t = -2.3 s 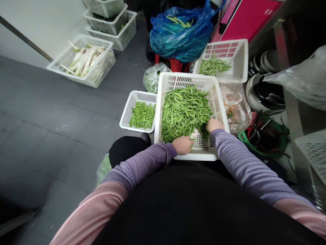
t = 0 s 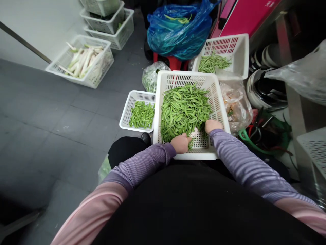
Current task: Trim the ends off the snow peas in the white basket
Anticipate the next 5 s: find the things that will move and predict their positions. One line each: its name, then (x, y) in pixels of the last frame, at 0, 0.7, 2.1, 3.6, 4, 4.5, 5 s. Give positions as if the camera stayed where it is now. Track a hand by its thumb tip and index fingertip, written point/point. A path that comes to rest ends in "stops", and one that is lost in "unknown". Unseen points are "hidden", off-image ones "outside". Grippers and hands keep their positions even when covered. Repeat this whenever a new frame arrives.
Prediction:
bunch of green snow peas: (205, 129) (207, 144) (205, 144) (207, 147) (215, 154) (212, 153) (219, 129)
left hand: (186, 147)/(190, 143) (197, 144)/(197, 149) (196, 142)/(194, 146) (196, 146)/(195, 146) (184, 132)/(185, 132) (197, 151)/(195, 152) (187, 148)/(190, 146)
right hand: (209, 126)/(208, 126) (201, 146)/(198, 143) (196, 146)/(197, 145) (201, 136)/(203, 138) (206, 150)/(202, 147) (202, 155)/(201, 151) (217, 121)/(217, 122)

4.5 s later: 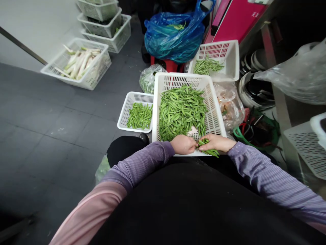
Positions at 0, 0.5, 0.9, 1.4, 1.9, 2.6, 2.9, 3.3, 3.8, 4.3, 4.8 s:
bunch of green snow peas: (208, 148) (214, 126) (207, 131) (198, 137) (209, 138) (199, 140) (203, 126) (140, 103) hidden hidden hidden
left hand: (194, 147)/(192, 148) (184, 145)/(187, 143) (187, 143)/(187, 145) (193, 136)/(193, 137) (184, 139)/(187, 140) (192, 138)/(191, 141) (183, 135)/(183, 138) (181, 146)/(183, 147) (188, 147)/(185, 147) (187, 145)/(185, 147) (200, 128)/(198, 129)
right hand: (199, 150)/(197, 147) (212, 119)/(212, 120) (199, 125)/(199, 127) (196, 137)/(193, 134) (200, 134)/(200, 133) (194, 141)/(195, 141) (199, 117)/(200, 120) (130, 95)/(133, 96) (207, 127)/(207, 128) unknown

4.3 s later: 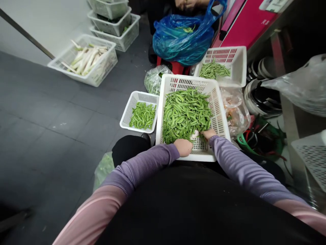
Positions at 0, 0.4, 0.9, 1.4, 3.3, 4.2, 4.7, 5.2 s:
bunch of green snow peas: hidden (203, 140) (206, 142) (210, 139) hidden hidden hidden hidden
left hand: (190, 149)/(188, 151) (204, 133)/(202, 134) (201, 132)/(199, 133) (203, 129)/(199, 133) unknown

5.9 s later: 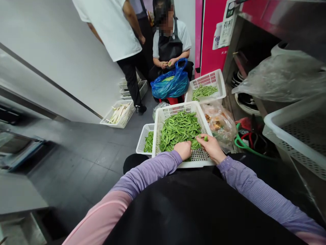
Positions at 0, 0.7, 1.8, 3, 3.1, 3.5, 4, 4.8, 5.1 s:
bunch of green snow peas: (205, 139) (197, 146) (199, 142) (198, 140) (203, 135) (199, 142) (198, 148) (199, 154) (199, 143)
left hand: (190, 149)/(189, 147) (192, 145)/(192, 148) (191, 149)/(192, 152) (189, 150)/(190, 146) (187, 149)/(189, 147) (190, 152)/(193, 150) (187, 148)/(188, 149) (190, 156)/(188, 158) (190, 148)/(189, 151)
right hand: (197, 136)/(197, 137) (195, 146)/(191, 147) (198, 140)/(196, 139) (193, 137)/(196, 139) (198, 133)/(200, 135) (196, 137)/(198, 139) (191, 145)/(194, 147) (193, 157)/(194, 157) (198, 136)/(199, 138)

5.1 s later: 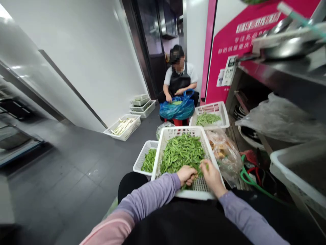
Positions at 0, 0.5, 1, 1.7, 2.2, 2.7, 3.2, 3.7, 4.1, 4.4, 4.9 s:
bunch of green snow peas: (205, 168) (198, 168) (203, 165) (198, 172) (201, 175) (201, 170) (193, 177) (202, 175) (203, 181) (205, 181) (203, 182)
left hand: (194, 171)/(193, 175) (194, 174)/(194, 170) (191, 176)/(190, 180) (193, 175)/(191, 177) (188, 175)/(190, 167) (189, 170)/(190, 175) (189, 162)/(191, 163) (193, 179)/(192, 181) (194, 181)/(191, 185) (177, 165)/(177, 169) (188, 179)/(188, 179)
right hand: (204, 160)/(204, 162) (190, 170)/(192, 169) (199, 161)/(203, 163) (191, 167)/(195, 169) (192, 171)/(198, 173) (196, 167)/(198, 169) (186, 179)/(193, 181) (194, 168)/(199, 171) (192, 174)/(199, 177) (195, 177)/(202, 179) (195, 182)/(200, 185)

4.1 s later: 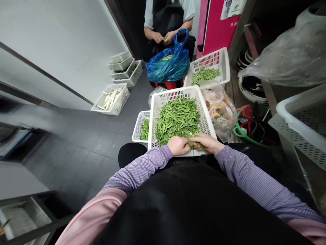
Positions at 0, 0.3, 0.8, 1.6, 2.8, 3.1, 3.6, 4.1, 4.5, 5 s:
bunch of green snow peas: (197, 144) (199, 144) (197, 145) (211, 123) (195, 129) (195, 129) (200, 133) (198, 136) (212, 122) (194, 133)
left hand: (188, 145)/(186, 148) (171, 133)/(171, 137) (182, 145)/(183, 144) (185, 141)/(184, 140) (185, 132)/(186, 133) (185, 129)/(185, 133) (181, 139)/(181, 142) (191, 132)/(191, 135) (184, 133)/(182, 133) (186, 132)/(186, 135)
right hand: (186, 140)/(193, 141) (189, 143)/(196, 143) (189, 146)/(194, 148) (209, 113)/(212, 114) (193, 131)/(193, 131) (191, 131)/(193, 133) (190, 130)/(190, 131) (189, 132)/(193, 134) (200, 124)/(200, 118) (189, 134)/(190, 135)

